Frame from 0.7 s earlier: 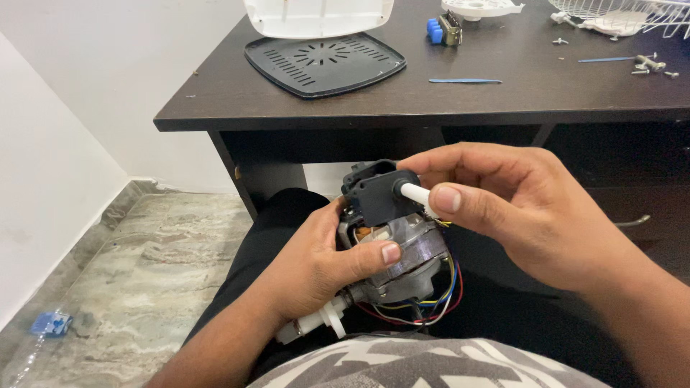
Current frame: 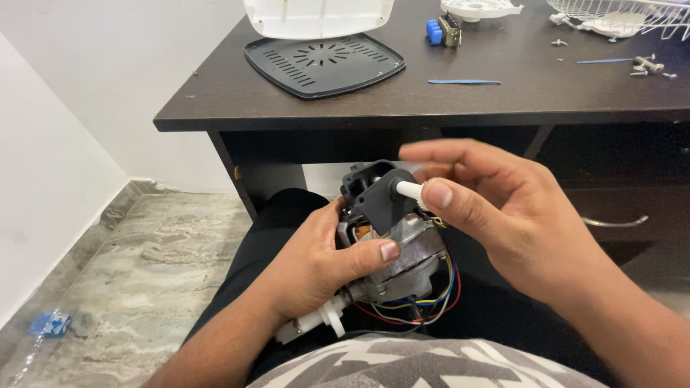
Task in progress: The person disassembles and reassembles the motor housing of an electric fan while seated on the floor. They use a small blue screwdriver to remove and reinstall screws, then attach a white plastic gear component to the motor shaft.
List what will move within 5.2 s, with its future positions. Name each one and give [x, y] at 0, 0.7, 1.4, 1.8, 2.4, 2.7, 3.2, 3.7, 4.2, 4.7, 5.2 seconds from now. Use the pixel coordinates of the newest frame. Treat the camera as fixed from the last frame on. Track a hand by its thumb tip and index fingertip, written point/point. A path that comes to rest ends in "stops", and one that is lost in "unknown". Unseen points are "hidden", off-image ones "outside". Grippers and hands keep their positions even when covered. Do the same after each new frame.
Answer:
metal fan motor with wires: [395, 259] [392, 260] [395, 260] [395, 253] [394, 256] [394, 257] [394, 261] [400, 256] [403, 244] [426, 243] [418, 243]
black gearbox cover with white gear shaft: [395, 193] [397, 206] [404, 197] [443, 166] [413, 180] [406, 189] [403, 186] [393, 180] [402, 173] [431, 178] [422, 188]
left hand: [392, 248]/[391, 215] [392, 250]/[392, 218] [395, 247]/[392, 218] [396, 244]/[394, 217] [399, 246]/[394, 219] [398, 247]/[394, 217] [401, 254]/[398, 221] [379, 207]/[397, 223] [380, 187]/[396, 212] [420, 187]/[424, 190] [415, 193]/[419, 213]
right hand: [431, 187]/[408, 162] [407, 239]/[400, 177] [413, 218]/[418, 187] [449, 165]/[455, 177] [420, 189]/[432, 194] [418, 195]/[442, 194] [414, 192]/[447, 186] [406, 193]/[409, 155] [418, 186]/[400, 182] [441, 193]/[426, 196] [429, 182]/[427, 219]

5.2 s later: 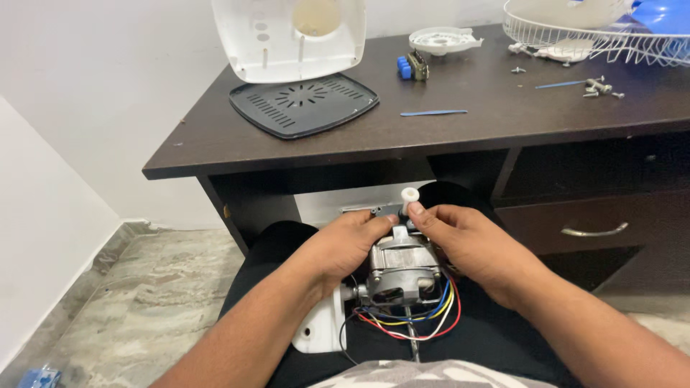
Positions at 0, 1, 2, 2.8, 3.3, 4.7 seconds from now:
metal fan motor with wires: [403, 264] [384, 255] [384, 274] [382, 265] [385, 272] [378, 275]
black gearbox cover with white gear shaft: [402, 211] [373, 198] [372, 203] [372, 196] [373, 202] [367, 220]
left hand: [395, 217]/[402, 235] [367, 204]/[377, 215] [360, 213]/[378, 214] [364, 203]/[377, 213] [367, 211]/[379, 208] [361, 229]/[372, 237]
right hand: [407, 206]/[410, 240] [498, 187]/[490, 199] [618, 33]/[619, 26] [410, 208]/[404, 202] [395, 218]/[396, 215] [384, 234]/[380, 226]

